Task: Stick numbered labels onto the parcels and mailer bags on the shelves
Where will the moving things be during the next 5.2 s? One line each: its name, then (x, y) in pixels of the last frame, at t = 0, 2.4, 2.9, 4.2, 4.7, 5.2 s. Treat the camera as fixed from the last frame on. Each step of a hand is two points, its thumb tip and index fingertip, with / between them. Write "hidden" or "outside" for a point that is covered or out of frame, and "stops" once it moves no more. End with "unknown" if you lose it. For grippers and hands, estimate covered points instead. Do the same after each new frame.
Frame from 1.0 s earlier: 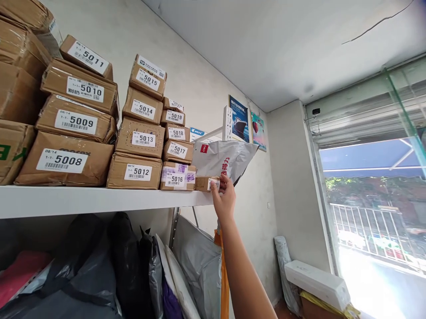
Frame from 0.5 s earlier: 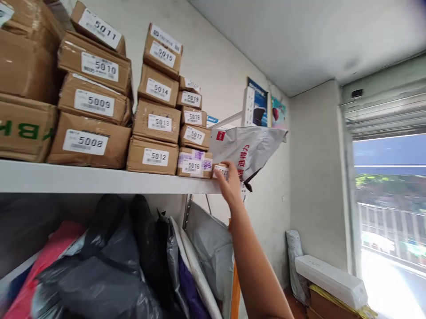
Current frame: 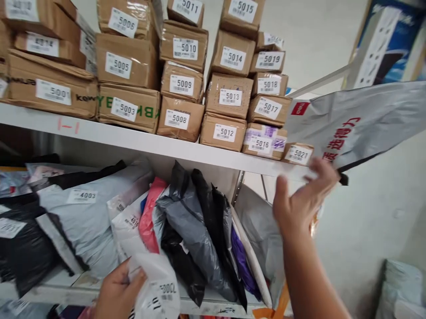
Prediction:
strip of numbered labels: (156, 288) (183, 318) (160, 292) (146, 268) (151, 260) (171, 261)
pink mailer bag: (152, 213) (161, 202) (157, 207) (150, 209) (154, 203) (155, 196)
white label 5005: hidden hidden (161, 304) (150, 263) (154, 258) (167, 266)
white label 5006: hidden hidden (163, 318) (146, 276) (152, 269) (166, 279)
left hand: (149, 264)/(150, 268) (180, 224)/(173, 210) (162, 218)/(163, 216) (160, 201)/(170, 190) (172, 199)/(169, 198) (152, 214)/(158, 219)
right hand: (266, 181)/(287, 160) (183, 306)/(180, 313) (156, 260)/(154, 266) (156, 228)/(158, 232) (155, 230)/(158, 235) (177, 230)/(173, 235)

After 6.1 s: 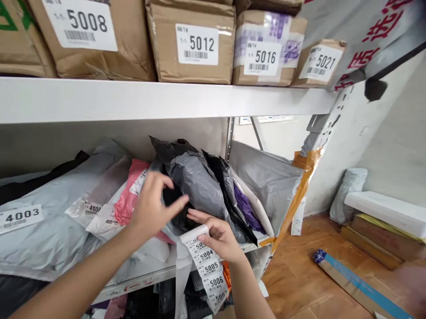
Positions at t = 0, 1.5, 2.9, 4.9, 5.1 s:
strip of numbered labels: (207, 264) (239, 218) (236, 211) (219, 256) (208, 254)
large dark gray mailer bag: (196, 186) hidden hidden (174, 191) (174, 191)
white label 5002: hidden (234, 203) (231, 197) (218, 240) (204, 234)
white label 5003: hidden (240, 216) (235, 208) (220, 258) (207, 252)
white label 5005: (210, 268) (247, 232) hidden hidden hidden
right hand: (200, 234)/(202, 233) (236, 196)/(231, 198) (234, 194)/(230, 195) (216, 243)/(225, 218) (205, 233)/(204, 228)

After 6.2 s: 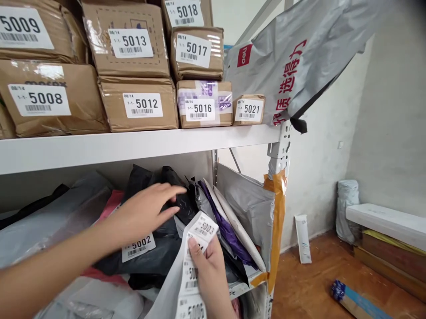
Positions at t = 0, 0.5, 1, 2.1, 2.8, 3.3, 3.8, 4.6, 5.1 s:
strip of numbered labels: (193, 266) (179, 254) hidden (221, 252) (211, 255) (211, 255) (218, 268) (203, 248) (213, 250)
large dark gray mailer bag: (143, 235) (163, 244) stops
black mailer bag: (181, 197) (177, 183) (173, 184) (177, 185) (170, 182) stops
silver-gray mailer bag: (203, 202) (203, 202) (203, 202) hidden (213, 201) hidden hidden (205, 190) (205, 203)
white label 5003: (205, 228) (179, 199) (179, 200) hidden hidden (176, 195) stops
white label 5005: hidden hidden hidden hidden (202, 228) (206, 241) (212, 256) (198, 209) (194, 212)
white label 5006: hidden hidden hidden (219, 246) (206, 241) (212, 257) (220, 279) hidden hidden
left hand: (175, 208)/(182, 209) (174, 194)/(174, 199) (176, 198)/(174, 200) (198, 212)/(205, 218) (204, 217)/(202, 214) unknown
right hand: (188, 239)/(186, 231) (175, 199)/(176, 204) unknown

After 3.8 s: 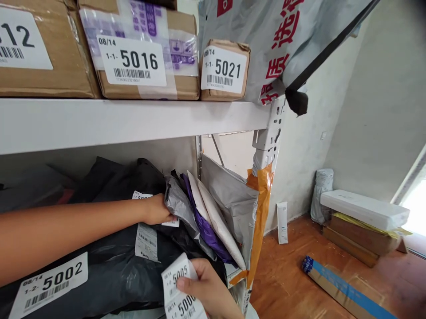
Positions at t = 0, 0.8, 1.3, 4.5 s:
strip of numbered labels: (182, 291) (169, 263) (178, 268) (225, 250)
silver-gray mailer bag: hidden (172, 191) (175, 205) (170, 197)
purple mailer bag: (208, 232) (208, 232) (208, 232) (205, 209)
white label 5005: (177, 275) (168, 213) (166, 215) hidden
white label 5006: (184, 306) hidden hidden (220, 225)
right hand: (177, 278)/(173, 276) (171, 209)/(169, 222) (177, 239)/(180, 253) (226, 228)/(218, 229)

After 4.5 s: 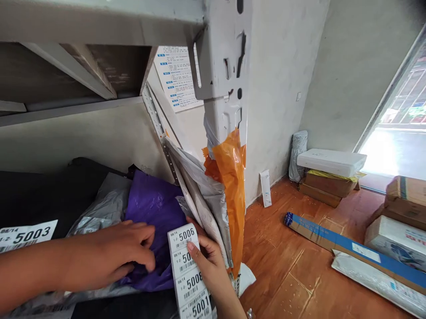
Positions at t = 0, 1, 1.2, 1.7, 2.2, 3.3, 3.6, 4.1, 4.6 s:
strip of numbered labels: (189, 275) outside outside (158, 318) outside (148, 276) (146, 277) (147, 269) (178, 282)
purple mailer bag: (154, 222) (143, 222) (143, 222) (143, 222) (154, 248) (150, 274) stops
flat white mailer: (190, 199) (190, 199) (190, 199) (190, 199) (190, 199) (154, 195) (154, 192) (158, 191) (160, 184)
white bubble mailer: (206, 217) (206, 217) (206, 217) (206, 217) (206, 217) (206, 217) (206, 217) (193, 218) (190, 220)
white label 5006: (183, 236) (156, 258) (156, 260) (153, 262) (147, 261) stops
left hand: (127, 261)/(147, 273) (146, 259)/(146, 255) (153, 257)/(150, 255) (150, 254)/(151, 253) (149, 234)/(157, 212) (157, 211)/(151, 218) (155, 210)/(149, 221) (154, 213)/(148, 221) (166, 227)/(178, 249)
right hand: (188, 242)/(181, 241) (155, 271)/(156, 270) (152, 272)/(151, 272) (154, 272)/(162, 285) (170, 304)/(179, 313) (155, 218)/(162, 231) (155, 222)/(156, 224) (155, 223)/(157, 221) (190, 270)/(190, 267)

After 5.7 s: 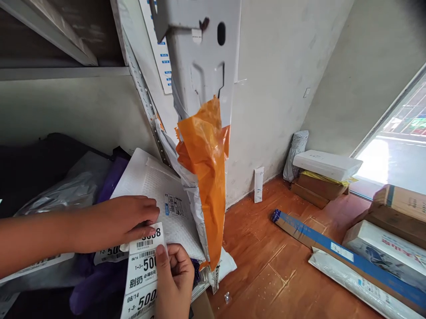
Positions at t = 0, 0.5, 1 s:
strip of numbered labels: (143, 273) (142, 279) (144, 288)
right hand: (162, 245)/(157, 262) (161, 260)/(157, 288) (164, 269)/(160, 301)

